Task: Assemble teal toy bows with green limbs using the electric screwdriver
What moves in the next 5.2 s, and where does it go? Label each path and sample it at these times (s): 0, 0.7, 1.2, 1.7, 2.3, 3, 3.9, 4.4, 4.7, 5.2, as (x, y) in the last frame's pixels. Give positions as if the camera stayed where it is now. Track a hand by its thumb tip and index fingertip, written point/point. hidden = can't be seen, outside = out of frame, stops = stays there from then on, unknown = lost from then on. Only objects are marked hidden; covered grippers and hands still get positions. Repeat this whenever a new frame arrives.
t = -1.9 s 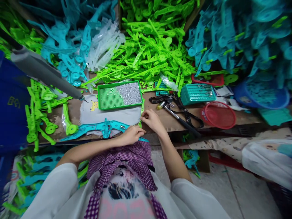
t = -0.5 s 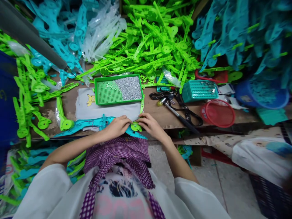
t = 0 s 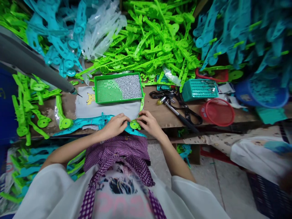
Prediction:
left hand: (126, 122)/(131, 121) (124, 120)/(130, 124) (122, 126)/(129, 127) (122, 124)/(129, 126) (123, 120)/(125, 118) (124, 120)/(126, 121) (120, 118)/(125, 119) (120, 117)/(123, 117) (121, 116)/(123, 117) (134, 121)/(136, 113)
right hand: (138, 120)/(136, 121) (138, 120)/(135, 120) (137, 120)/(134, 120) (130, 126)/(130, 125) (126, 125)/(127, 125) (126, 125)/(125, 124) (126, 123)/(126, 124) (124, 121)/(124, 123) (148, 101)/(145, 98) (143, 116)/(142, 114)

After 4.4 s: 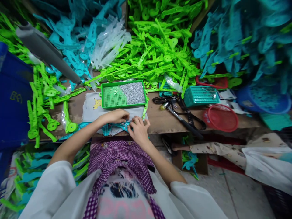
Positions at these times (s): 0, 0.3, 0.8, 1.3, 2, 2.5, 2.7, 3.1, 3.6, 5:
teal toy bow body: (106, 129) (106, 129) (105, 122) stops
clear plastic limb insert: (173, 85) (173, 85) (173, 85) (173, 85) (173, 85) (173, 85) (173, 85) (173, 85) (171, 82) (152, 115)
left hand: (124, 121)/(128, 122) (126, 120)/(127, 121) (139, 126)/(141, 118) (140, 123)/(145, 116) stops
right hand: (128, 126)/(129, 127) (153, 106)/(150, 103) (147, 120)/(146, 119) (143, 118)/(144, 118) (148, 110)/(148, 111) (147, 109)/(148, 109) (147, 109)/(147, 108) (166, 94)/(167, 92) (173, 82)/(173, 84) (149, 119)/(149, 118)

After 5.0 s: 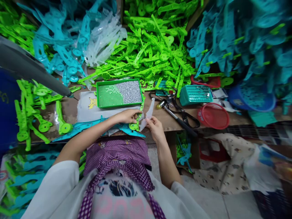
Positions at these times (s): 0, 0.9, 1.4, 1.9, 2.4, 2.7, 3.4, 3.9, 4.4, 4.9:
clear plastic limb insert: (148, 114) (144, 113) (143, 116) (142, 117) (143, 116) (143, 117) (143, 117) (144, 113) (143, 114) (143, 105)
green limb piece with round disc: hidden hidden hidden hidden hidden hidden hidden hidden (105, 80) (95, 81)
left hand: (136, 123)/(143, 114) (136, 123)/(142, 108) (136, 123)/(143, 109) (136, 123)/(143, 109) (136, 123)/(143, 109) (136, 123)/(142, 109) (137, 123)/(143, 111) (136, 123)/(141, 108) (96, 79)/(97, 70) (92, 83)/(94, 80)
right hand: (146, 118)/(145, 117) (147, 110)/(148, 102) (145, 106)/(142, 100) (145, 105)/(142, 99) (144, 104)/(141, 99) (145, 104)/(142, 99) (145, 105)/(141, 103) (149, 104)/(145, 99) (141, 108)/(138, 104) (137, 112)/(134, 109)

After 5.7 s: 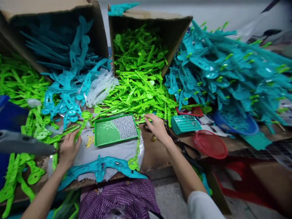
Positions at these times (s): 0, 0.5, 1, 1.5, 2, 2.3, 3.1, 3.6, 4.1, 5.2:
green limb piece with round disc: (81, 128) (47, 143) (48, 147) stops
green limb cover with round disc: hidden hidden (143, 96) (145, 101) hidden hidden (146, 166) (139, 154) (143, 158) (138, 153)
left hand: (79, 139)/(78, 133) (49, 153)/(52, 147) (55, 165)/(55, 159) (64, 178)/(65, 173) (84, 137)/(81, 133) (97, 133)/(95, 129) (147, 198)/(143, 175) (137, 184)/(133, 163) (141, 184)/(139, 164) (135, 177)/(135, 162)
right hand: (147, 121)/(144, 121) (139, 96)/(136, 91) (140, 97)/(135, 92) (142, 102)/(138, 96) (143, 94)/(143, 95) (144, 94)/(144, 95) (154, 160)/(149, 149) (143, 134)/(144, 126) (144, 136)/(144, 131) (141, 133)/(140, 132)

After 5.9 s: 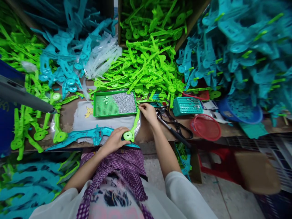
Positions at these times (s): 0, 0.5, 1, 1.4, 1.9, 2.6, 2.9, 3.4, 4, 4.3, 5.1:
left hand: (130, 142)/(131, 131) (133, 138)/(132, 130) (136, 132)/(134, 125) (136, 132)/(135, 123) (135, 135)/(134, 124) (131, 138)/(131, 132) (131, 134)/(131, 133) stops
right hand: (140, 107)/(139, 107) (139, 107)/(140, 108) (139, 107)/(140, 107) (139, 112)/(136, 108) (139, 112)/(136, 107) (135, 124)/(133, 117) (139, 116)/(137, 111) (139, 113)/(136, 108) (138, 112)/(135, 107) (234, 128)/(206, 113) (135, 109)/(133, 104)

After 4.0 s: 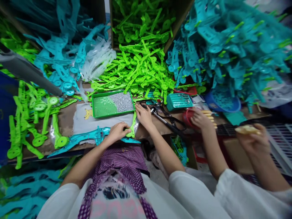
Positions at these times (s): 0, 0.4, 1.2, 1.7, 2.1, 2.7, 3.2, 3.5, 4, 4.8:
right hand: (136, 110)/(132, 106) (218, 116)/(195, 105) (133, 107)/(130, 103) (132, 107)/(130, 102) (132, 106)/(130, 102) (134, 106)/(132, 100) (137, 109)/(134, 105) (137, 109)/(134, 105) (138, 110)/(136, 106) (136, 113)/(136, 107)

